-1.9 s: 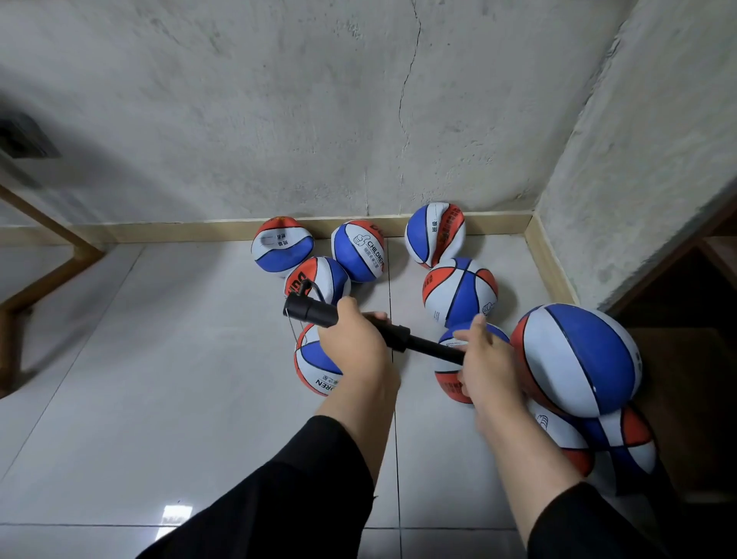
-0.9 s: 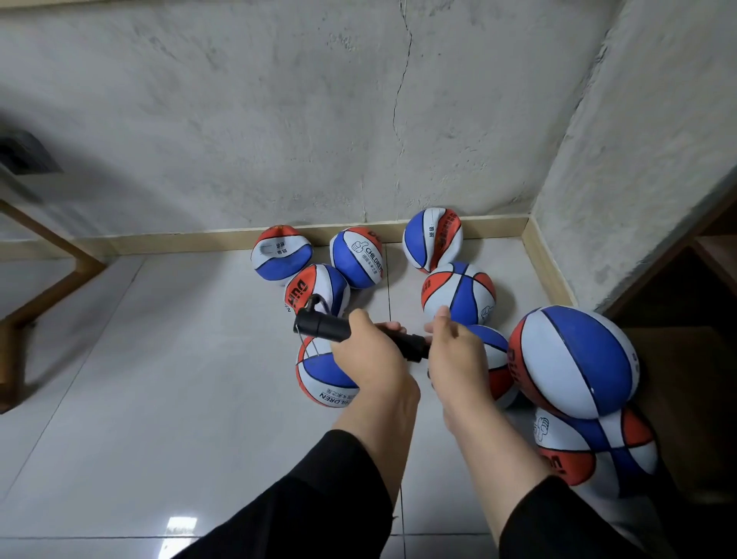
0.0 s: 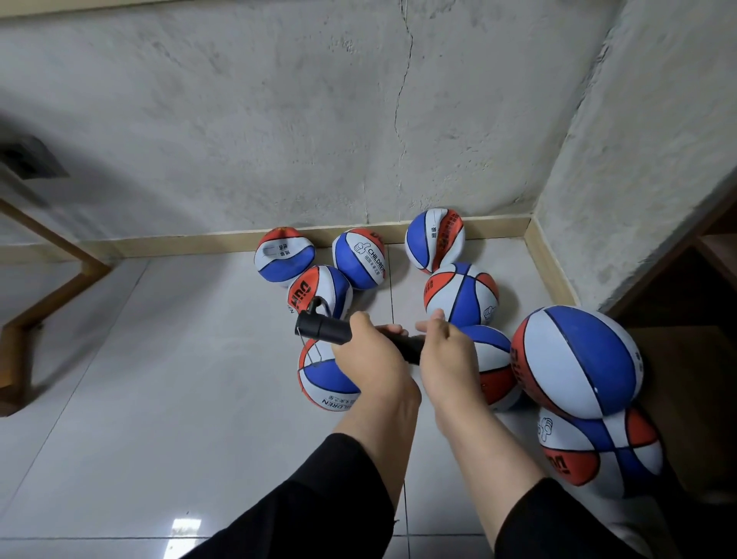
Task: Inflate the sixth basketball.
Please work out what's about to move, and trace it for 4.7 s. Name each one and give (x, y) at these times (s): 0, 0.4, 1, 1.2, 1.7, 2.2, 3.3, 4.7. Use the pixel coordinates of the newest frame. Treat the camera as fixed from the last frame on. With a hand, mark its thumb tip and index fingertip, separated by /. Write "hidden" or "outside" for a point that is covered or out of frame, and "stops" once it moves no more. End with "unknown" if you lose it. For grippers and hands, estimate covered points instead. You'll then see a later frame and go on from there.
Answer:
black hand air pump: (368, 339) (364, 336) (382, 331) (373, 328) (375, 340) (362, 334) (358, 333) (376, 333)
left hand: (363, 320)/(372, 324) (342, 313)/(351, 317) (370, 313)/(373, 315) (357, 307)/(359, 310) (369, 323)/(372, 325) (345, 311)/(347, 313) (341, 311)/(350, 315) (365, 311)/(369, 314)
right hand: (441, 311)/(413, 324) (502, 328)/(464, 347) (464, 317)/(427, 341) (494, 336)/(457, 359) (441, 316)/(411, 343) (482, 328)/(445, 353) (476, 323)/(442, 347) (447, 318)/(421, 347)

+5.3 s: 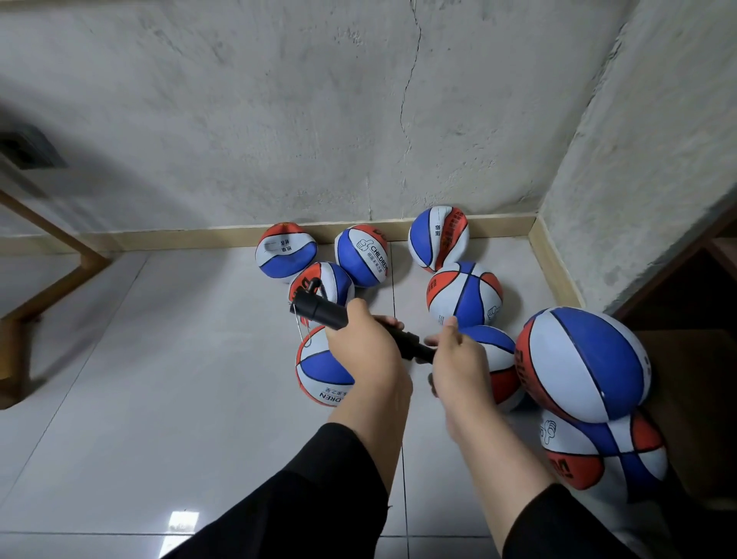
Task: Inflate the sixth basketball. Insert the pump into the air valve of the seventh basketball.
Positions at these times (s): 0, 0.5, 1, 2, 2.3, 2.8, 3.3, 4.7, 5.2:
black hand air pump: (371, 328) (355, 327) (372, 331) (370, 329) (372, 335) (351, 325) (373, 330) (431, 304) (398, 319)
small red, white and blue basketball: (333, 365) (333, 365) (333, 365) (333, 365) (333, 365) (333, 365) (333, 365) (360, 324) (334, 333)
left hand: (360, 309)/(362, 311) (341, 300)/(344, 306) (365, 312)/(366, 313) (357, 309)/(356, 308) (370, 315)/(377, 319) (333, 301)/(337, 304) (369, 311)/(373, 314) (372, 345)/(347, 318) (355, 367)/(337, 311)
right hand: (450, 315)/(420, 339) (482, 335)/(445, 369) (448, 316)/(419, 343) (459, 326)/(427, 356) (439, 304)/(416, 331) (477, 332)/(441, 358) (426, 315)/(405, 348) (418, 323)/(422, 326) (374, 326)/(382, 336)

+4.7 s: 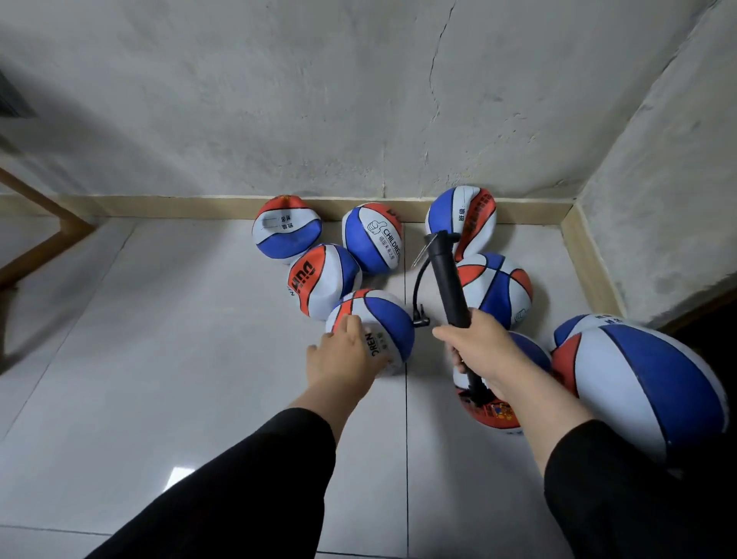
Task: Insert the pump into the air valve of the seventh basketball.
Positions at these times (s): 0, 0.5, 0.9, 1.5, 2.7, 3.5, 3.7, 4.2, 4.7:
black hand air pump: (456, 309) (413, 321) (393, 330) (388, 345) (481, 247) (695, 141) (641, 182) (564, 206) (556, 219)
small red, white and blue basketball: (371, 332) (342, 339) (338, 346) (338, 355) (387, 283) (560, 221) (540, 236) stops
left hand: (381, 349)/(354, 316) (360, 370)/(342, 305) (369, 376)/(340, 315) (360, 396)/(344, 318) (362, 248)/(338, 264) (549, 193)/(537, 195) (526, 255)/(509, 236) (470, 240)/(457, 234) (462, 224)/(444, 197)
right hand: (439, 331)/(443, 334) (385, 327)/(393, 338) (362, 342)/(367, 352) (361, 366)/(367, 374) (433, 252)/(433, 259) (642, 153)/(638, 168) (602, 194)/(608, 203) (533, 219)/(535, 224) (524, 226)/(525, 234)

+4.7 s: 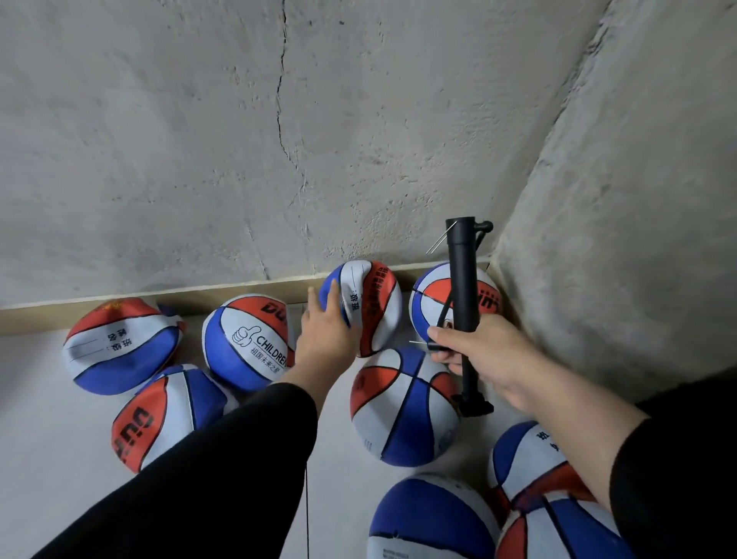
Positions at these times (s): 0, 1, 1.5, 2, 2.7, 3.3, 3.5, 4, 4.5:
black hand air pump: (466, 316) (512, 297) (666, 93) hidden hidden hidden hidden hidden hidden
small red, white and blue basketball: (360, 305) (355, 279) (307, 198) hidden hidden hidden hidden hidden hidden
left hand: (359, 317)/(333, 282) (336, 286)/(308, 276) (241, 229)/(210, 221) unknown
right hand: (428, 330)/(433, 336) (467, 311)/(468, 315) (512, 121)/(496, 157) unknown

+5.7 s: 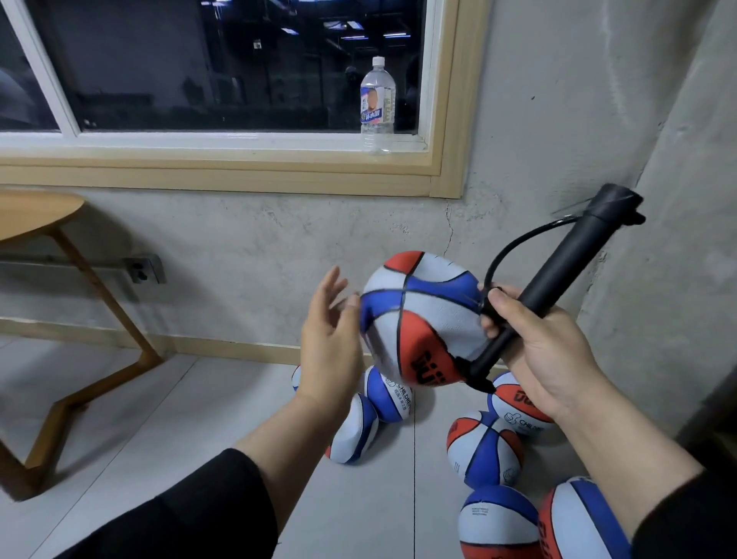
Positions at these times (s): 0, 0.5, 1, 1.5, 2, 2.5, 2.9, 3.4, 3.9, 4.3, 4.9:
black hand air pump: (545, 288) (529, 298) (535, 286) (540, 269) (550, 272) (527, 277) (551, 256) (499, 283) (498, 271) (495, 271) (474, 274)
small red, white and blue basketball: (423, 318) (408, 315) (402, 300) (396, 310) (410, 306) (405, 316) (391, 302) (411, 326) (394, 323) (389, 323) (381, 326)
left hand: (359, 299)/(345, 266) (341, 288)/(389, 316) (347, 292)/(381, 307) (361, 298)/(359, 314) (392, 311)/(364, 293) (389, 314)/(359, 317) (383, 319)/(350, 312) (425, 319)/(394, 310) (397, 317)/(371, 321) (395, 320)/(375, 317) (393, 320)/(362, 336)
right hand: (493, 293)/(480, 290) (486, 294)/(469, 291) (486, 287)/(480, 289) (482, 274)/(465, 270) (487, 281)/(477, 277) (472, 288)/(465, 284) (493, 272)/(488, 272) (454, 292)/(450, 292) (453, 283)/(453, 288) (451, 287)/(457, 292) (444, 291)/(463, 307)

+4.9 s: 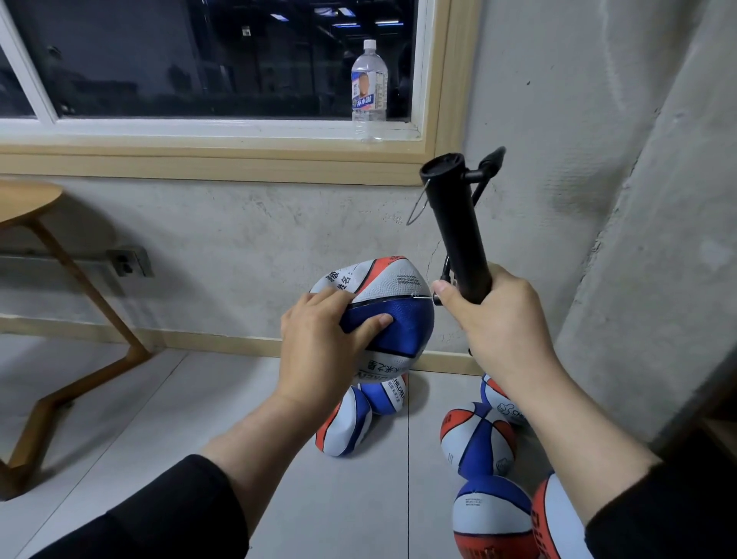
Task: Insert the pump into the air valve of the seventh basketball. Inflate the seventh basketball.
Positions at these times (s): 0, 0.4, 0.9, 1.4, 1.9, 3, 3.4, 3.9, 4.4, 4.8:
black hand air pump: (469, 263) (472, 262) (479, 261) (476, 263) (459, 269) (464, 280) (454, 288) (457, 315) (466, 409) (463, 538)
small red, white and blue basketball: (373, 317) (372, 321) (372, 321) (373, 323) (368, 320) (372, 346) (377, 357) (373, 385) (346, 460) (354, 545)
left hand: (385, 311)/(353, 328) (384, 313)/(350, 330) (381, 311)/(351, 326) (382, 312)/(350, 329) (383, 314)/(347, 330) (377, 315)/(347, 341) (385, 318)/(355, 350) (378, 338)/(352, 365) (354, 410)/(343, 427) (357, 504)/(348, 510)
right hand: (438, 280)/(458, 296) (437, 278)/(450, 292) (441, 277)/(448, 287) (437, 279)/(446, 290) (432, 284)/(450, 298) (431, 291)/(437, 302) (420, 300)/(426, 310) (423, 316)/(429, 336) (437, 397)/(445, 415) (446, 525)/(449, 558)

